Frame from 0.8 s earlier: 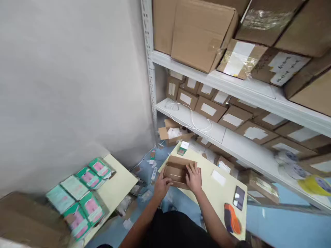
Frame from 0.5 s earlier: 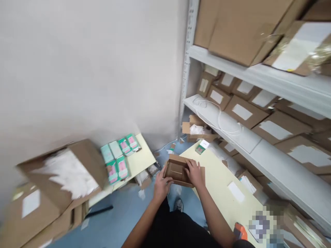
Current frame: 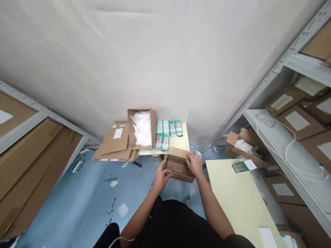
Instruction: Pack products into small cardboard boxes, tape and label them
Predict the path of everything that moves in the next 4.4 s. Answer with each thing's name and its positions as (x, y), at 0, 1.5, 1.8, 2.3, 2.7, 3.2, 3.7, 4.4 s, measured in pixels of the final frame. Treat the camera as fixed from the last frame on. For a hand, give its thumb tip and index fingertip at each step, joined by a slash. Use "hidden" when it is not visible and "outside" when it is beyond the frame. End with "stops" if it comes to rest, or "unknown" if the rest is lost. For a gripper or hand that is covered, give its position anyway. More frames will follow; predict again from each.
small brown cardboard box: (179, 165) (124, 154) (137, 154) (191, 160) (239, 188) (260, 197) (254, 184) (254, 184)
white packing piece: hidden (114, 126) (118, 128) (195, 171) (265, 210) (277, 195) (269, 170) (269, 170)
left hand: (171, 174)/(171, 172) (128, 166)/(128, 164) (137, 164)/(137, 163) (180, 167)/(179, 166) (213, 182)/(214, 180) (231, 189)/(233, 189) (243, 158)/(245, 153) (248, 155)/(249, 149)
right hand: (188, 160)/(186, 155) (142, 131)/(140, 128) (149, 132)/(148, 129) (192, 170)/(194, 161) (240, 199)/(242, 192) (256, 207)/(262, 205) (252, 165)/(253, 167) (259, 178)/(261, 182)

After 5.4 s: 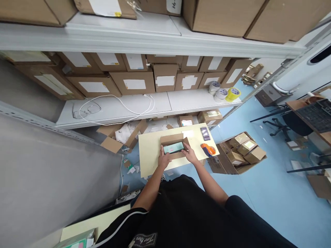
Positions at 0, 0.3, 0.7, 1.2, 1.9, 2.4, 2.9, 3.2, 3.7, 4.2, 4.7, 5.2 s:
small brown cardboard box: (174, 147) (180, 148) (189, 164) (179, 211) outside outside outside outside outside (181, 178) (180, 149) (175, 147)
green product box: (173, 147) (176, 149) (181, 165) (170, 198) outside outside outside outside outside (176, 175) (178, 150) (175, 147)
white packing piece: hidden hidden hidden hidden hidden hidden outside outside outside (179, 175) (180, 148) (176, 147)
left hand: (172, 160)/(170, 154) (173, 157)/(173, 157) (181, 177)/(181, 176) (176, 216)/(176, 214) outside outside outside outside outside (179, 191)/(179, 189) (175, 160)/(176, 158) (166, 152)/(163, 151)
right hand: (181, 150)/(182, 143) (189, 150)/(187, 141) (196, 160)/(191, 152) (180, 195)/(170, 187) outside unknown

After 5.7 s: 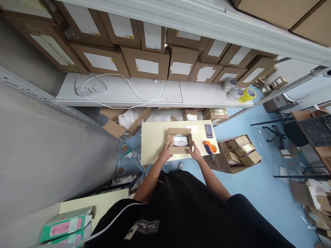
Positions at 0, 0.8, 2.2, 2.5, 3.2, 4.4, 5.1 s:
small brown cardboard box: (179, 141) (178, 138) hidden (195, 139) (199, 140) stops
orange and blue tape dispenser: (209, 147) (209, 147) (207, 145) (207, 144) (200, 138) (212, 138) (212, 142)
left hand: (173, 155)/(172, 143) (171, 140)/(169, 128) unknown
right hand: (188, 149)/(192, 142) (188, 143)/(191, 141) (207, 150)/(208, 147) (208, 146)/(209, 144) (203, 141)/(201, 137) (216, 143)/(215, 141) (217, 146)/(215, 144)

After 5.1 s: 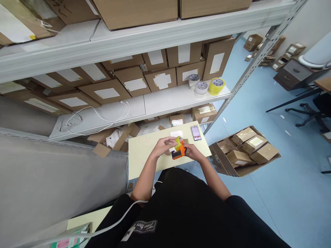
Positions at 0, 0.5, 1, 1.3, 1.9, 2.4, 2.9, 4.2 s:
small brown cardboard box: (174, 147) (174, 147) (174, 147) (174, 147) (174, 147) (177, 146) (167, 146) (174, 143)
orange and blue tape dispenser: (179, 149) (179, 147) (183, 146) (180, 145) (179, 144) (191, 144) (179, 142) (191, 145)
left hand: (177, 143)/(177, 140) (173, 139)/(174, 140) (160, 142)/(161, 142) (161, 145)/(162, 146) (162, 144)/(162, 144) (169, 144)/(170, 147) (158, 143)/(158, 145) (167, 138)/(170, 139)
right hand: (180, 153)/(180, 151) (178, 153)/(179, 146) (182, 149)/(189, 148) (179, 147)/(186, 145) (179, 145)/(184, 144) (192, 144)/(198, 144) (181, 143)/(188, 144) (193, 144)/(198, 147)

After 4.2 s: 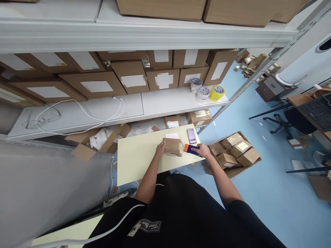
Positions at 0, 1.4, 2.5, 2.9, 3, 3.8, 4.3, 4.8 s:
small brown cardboard box: (172, 147) (157, 146) (164, 148) (163, 150) (163, 150) (154, 145) stops
orange and blue tape dispenser: (191, 149) (169, 143) (184, 151) (189, 151) stops
left hand: (164, 141)/(166, 142) (146, 142)/(146, 143) (159, 145)/(157, 144) (158, 146)/(157, 145) (158, 145)/(157, 145) (152, 153)/(143, 147) (156, 146)/(148, 142) (157, 148)/(148, 145)
right hand: (191, 148)/(196, 151) (170, 143)/(175, 144) (178, 148)/(181, 149) (188, 154)/(189, 154) (187, 154)/(187, 154) (168, 151)/(169, 144) (172, 141)/(175, 137) (171, 138)/(178, 135)

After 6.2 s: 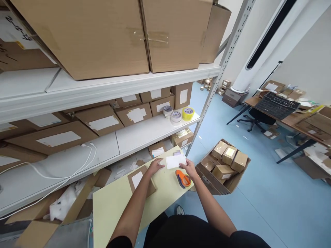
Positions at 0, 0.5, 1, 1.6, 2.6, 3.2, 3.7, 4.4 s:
white shipping label: (175, 161) (157, 170) (151, 173) (164, 182) (131, 199) (50, 237) outside (121, 192)
left hand: (165, 163)/(164, 161) (159, 175)/(157, 178) (154, 179)/(153, 178) (163, 184)/(161, 180) (130, 201)/(134, 197) outside/(38, 246) outside (116, 204)/(116, 203)
right hand: (180, 163)/(181, 163) (168, 170)/(168, 168) (166, 179)/(165, 181) (168, 184)/(168, 187) (130, 200)/(134, 202) (105, 201)/(115, 200) unknown

